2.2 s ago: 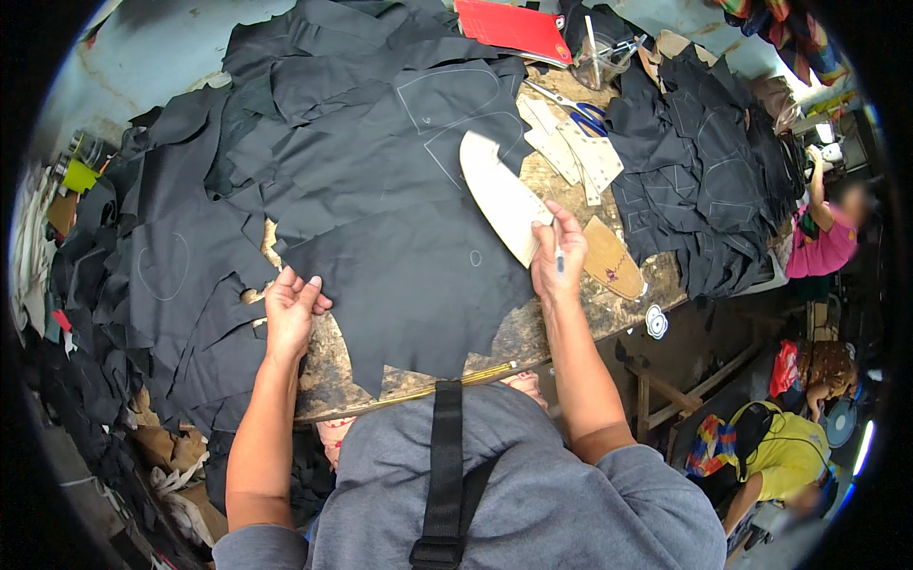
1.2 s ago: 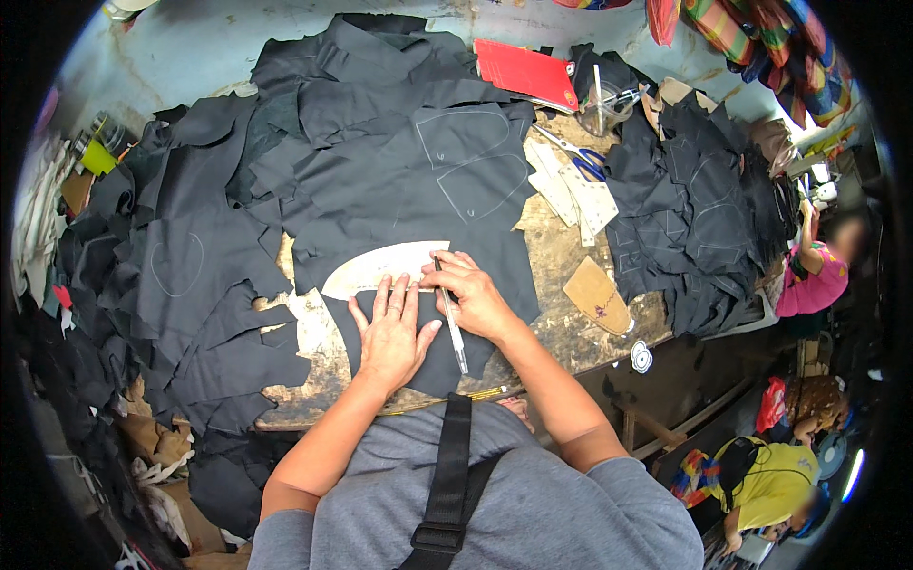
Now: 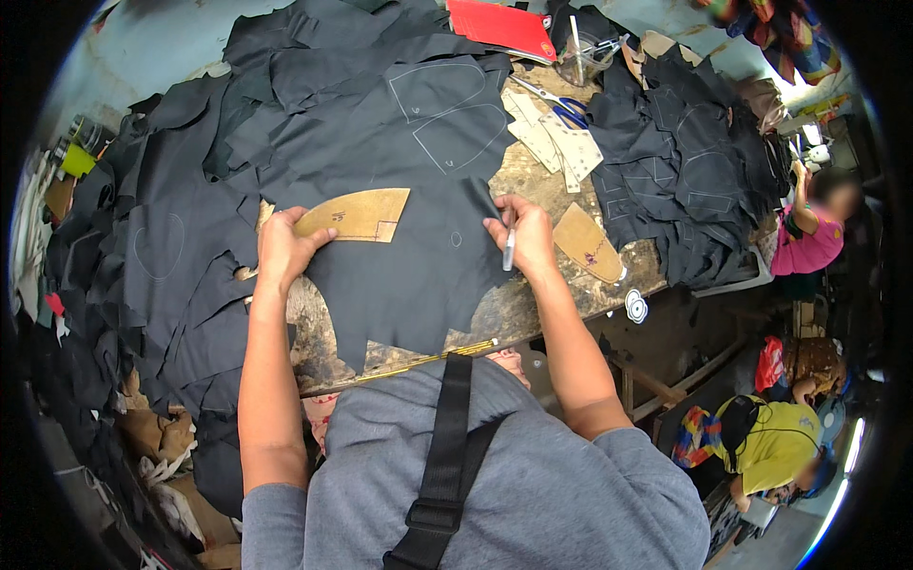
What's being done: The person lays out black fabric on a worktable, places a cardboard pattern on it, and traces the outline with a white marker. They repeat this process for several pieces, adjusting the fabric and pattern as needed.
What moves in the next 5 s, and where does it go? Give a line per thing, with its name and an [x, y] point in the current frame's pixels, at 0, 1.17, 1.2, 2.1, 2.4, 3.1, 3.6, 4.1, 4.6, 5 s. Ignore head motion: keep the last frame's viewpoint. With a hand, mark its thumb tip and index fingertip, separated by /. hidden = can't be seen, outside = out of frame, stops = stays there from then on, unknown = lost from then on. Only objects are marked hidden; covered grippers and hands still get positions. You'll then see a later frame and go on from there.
curved cardboard pattern: [357, 215] [397, 276] [396, 273] [414, 282] [405, 294] [392, 282] [392, 290] stops
white marker pen: [509, 239] [474, 279] [473, 276] [514, 290] [485, 255] [475, 247] [478, 256] [478, 257] [489, 254] [409, 272]
black fabric piece with small circle mark: [402, 271] [373, 257] stops
left hand: [328, 233]/[310, 219] [359, 312]/[336, 282] [357, 316]/[336, 286] [409, 349]/[402, 327] [371, 328]/[362, 303] [452, 370]/[436, 324] [461, 404]/[447, 354] [462, 396]/[435, 330] [461, 394]/[428, 328] [465, 388]/[425, 324]
right hand: [486, 225]/[500, 204] [444, 274]/[442, 239] [444, 273]/[442, 238] [449, 292]/[446, 280] [438, 265]/[429, 262] [442, 241]/[443, 217] [443, 248]/[447, 229] [441, 247]/[445, 229] [447, 234]/[445, 217] [363, 300]/[362, 290]

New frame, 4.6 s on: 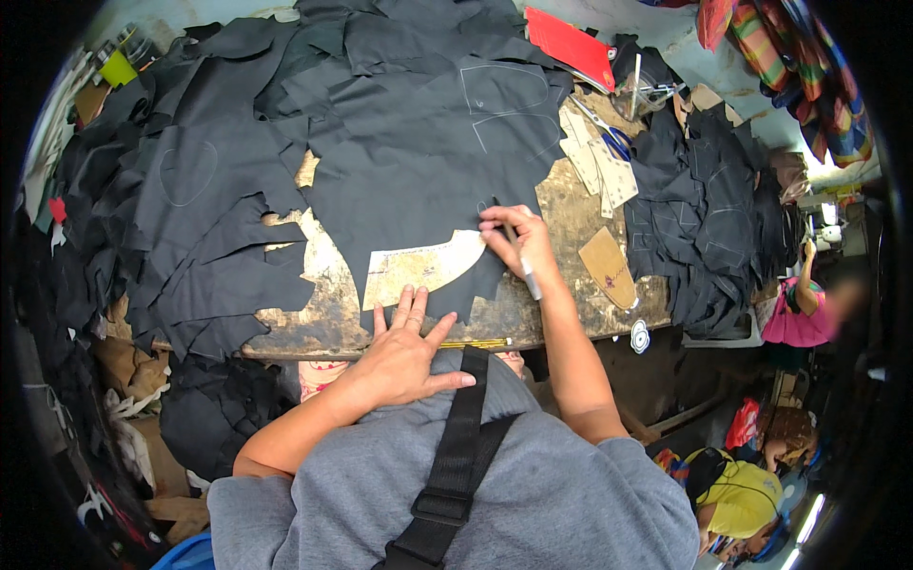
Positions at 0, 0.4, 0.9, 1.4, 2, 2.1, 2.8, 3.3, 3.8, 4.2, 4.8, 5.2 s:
curved cardboard pattern: [421, 268] [417, 273] [440, 261] [414, 265] [431, 261] [437, 261] [440, 265] [416, 207] [405, 213] [390, 213] [383, 213] [409, 206]
white marker pen: [519, 256] [445, 255] [405, 245] [475, 220] [527, 226] [542, 224] [384, 347] [581, 262] [536, 266] [482, 248] [487, 206] [374, 207]
left hand: [469, 386]/[446, 315] [475, 380]/[444, 311] [477, 366]/[435, 305] [469, 328]/[438, 276] [460, 304]/[435, 269] [456, 286]/[436, 261] [429, 256]/[430, 258] [372, 236]/[362, 230] [420, 268]/[413, 243] [451, 296]/[432, 242] [455, 295]/[431, 239] [454, 295]/[440, 247]
right hand: [484, 228]/[486, 212] [393, 273]/[392, 263] [372, 268]/[377, 261] [446, 238]/[452, 236] [489, 229]/[494, 231] [495, 229]/[499, 232] [352, 333]/[358, 324] [539, 232]/[529, 222] [510, 235]/[510, 218] [468, 228]/[466, 208] [441, 209]/[437, 199] [347, 235]/[358, 235]

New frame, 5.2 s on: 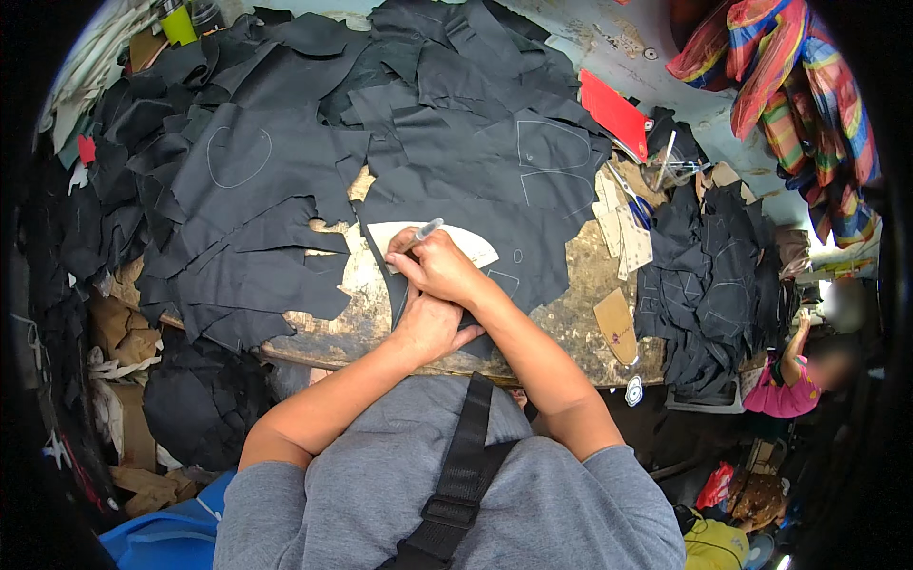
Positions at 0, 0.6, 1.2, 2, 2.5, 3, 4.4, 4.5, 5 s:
curved cardboard pattern: [448, 239] [447, 244] [424, 237] [451, 246] [429, 247] [399, 224] [367, 193] stops
white marker pen: [421, 235] [401, 208] [533, 252] [431, 264] [490, 249] [544, 250] [515, 320] [510, 332] [508, 283]
left hand: [476, 330]/[470, 283] [472, 328]/[467, 274] [459, 325]/[457, 262] [461, 202]/[447, 219] [460, 210]/[447, 222] [396, 232]/[373, 215] [394, 225]/[356, 180] stops
right hand: [391, 256]/[399, 258] [373, 220]/[376, 220] [503, 247]/[505, 250] [401, 269]/[403, 263] [460, 259]/[459, 257] [505, 237]/[504, 233] [468, 312]/[469, 314] [467, 319]/[469, 320] [464, 276]/[463, 277]

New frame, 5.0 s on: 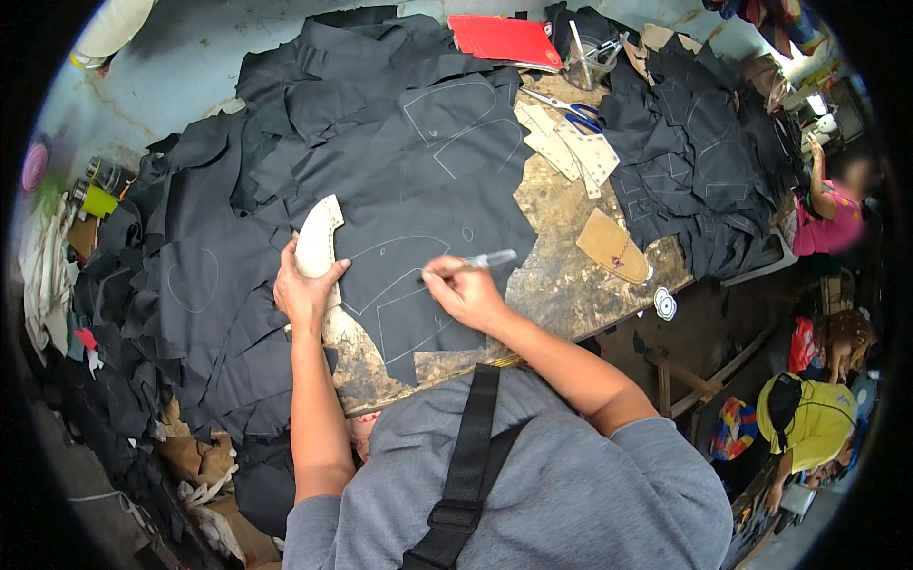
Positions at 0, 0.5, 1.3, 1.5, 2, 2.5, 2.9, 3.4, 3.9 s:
curved cardboard pattern: [317, 242] [322, 246] [382, 303] [447, 258] [615, 255] stops
white marker pen: [474, 264] [421, 235] [463, 321] [542, 302] [693, 268] [548, 254] [542, 259] [525, 257] [518, 259]
left hand: [346, 264]/[296, 241] [348, 266]/[297, 244] [388, 318]/[405, 270] [410, 306]/[389, 258] [321, 346]/[322, 333] [364, 440]/[365, 424] [383, 511]/[388, 498] [353, 563]/[384, 533] [391, 492]/[388, 482]
right hand: [427, 280]/[428, 280] [388, 246]/[392, 247] [415, 329]/[411, 278] [495, 274]/[496, 249] [674, 233]/[678, 223] [521, 236]/[528, 226] [524, 236]/[529, 225] [519, 238]/[523, 221] [515, 242]/[520, 224]

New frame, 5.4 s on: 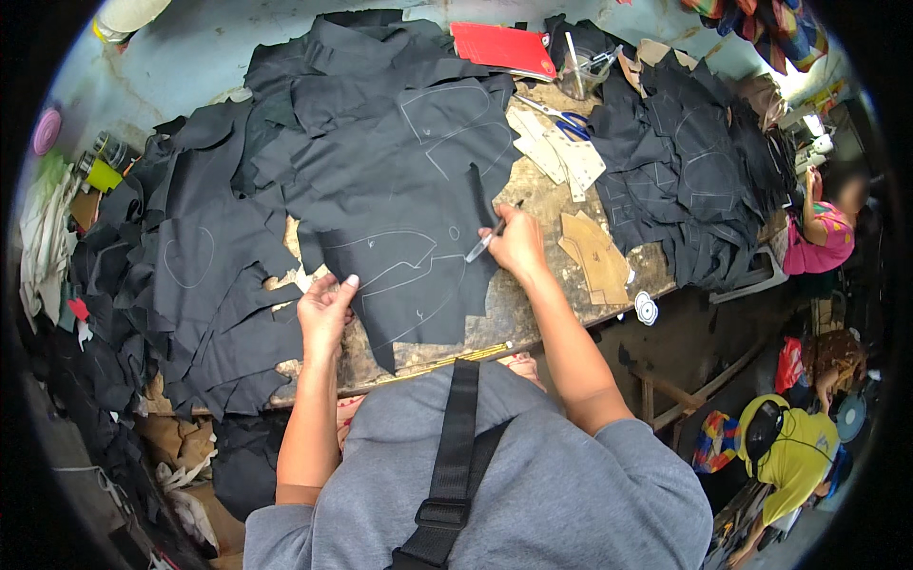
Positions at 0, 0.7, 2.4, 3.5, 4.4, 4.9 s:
white marker pen: [488, 238] [497, 152] [609, 177] [392, 275] [534, 211] [569, 203]
black fabric piece with small circle mark: [402, 271] [359, 320] [359, 320] [247, 340] [224, 313] [232, 314]
black fabric piece with two toe outlines: [415, 160] [405, 165] [420, 177] [439, 241] [439, 241] [465, 234]
left hand: [346, 281]/[333, 280] [320, 203]/[294, 200] [303, 306]/[253, 207] [167, 325]/[187, 283] [156, 322]/[154, 317] [381, 237]/[360, 237]
right hand: [484, 231]/[498, 214] [491, 156]/[523, 146] [598, 127]/[598, 126] [385, 271]/[334, 277] [487, 186]/[503, 159] [561, 197]/[578, 189]

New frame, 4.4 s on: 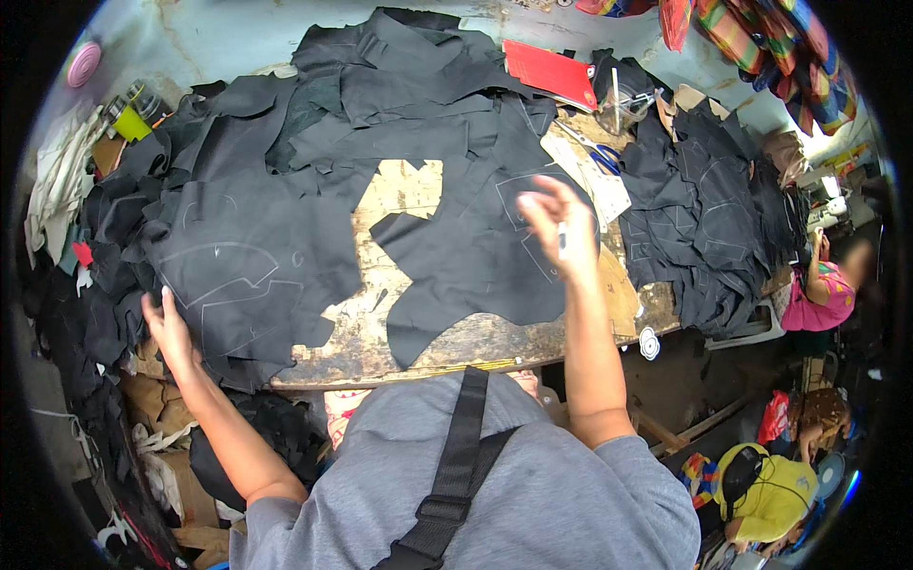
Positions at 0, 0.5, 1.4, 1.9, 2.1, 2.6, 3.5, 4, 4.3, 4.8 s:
curved cardboard pattern: [616, 292] [616, 292] [616, 292] [614, 288] [617, 288] [462, 250] [418, 272] [407, 261] [405, 259] [399, 261]
white marker pen: [562, 235] [592, 233] [667, 255] [619, 314] [628, 316] [504, 284] [521, 282] [484, 302] [469, 254] [431, 231]
black fabric piece with two toe outlines: [482, 256] [496, 247] [483, 258] [497, 248] [490, 246] [450, 251] stops
left hand: [164, 282]/[162, 277] [408, 236]/[387, 234] [352, 268]/[323, 228] [388, 262]/[378, 233] [400, 273]/[373, 234] [406, 312]/[371, 229] [421, 304]/[394, 247] [451, 323]/[446, 281] [481, 350]/[456, 302] [457, 323]/[453, 298]
right hand: [523, 204]/[540, 181] [585, 226]/[601, 220] [659, 214]/[660, 209] [613, 311]/[636, 296] [620, 308]/[635, 301] [488, 269]/[488, 233] [470, 257]/[473, 243] [460, 289]/[454, 270] [433, 275]/[430, 274] [404, 263]/[412, 262]

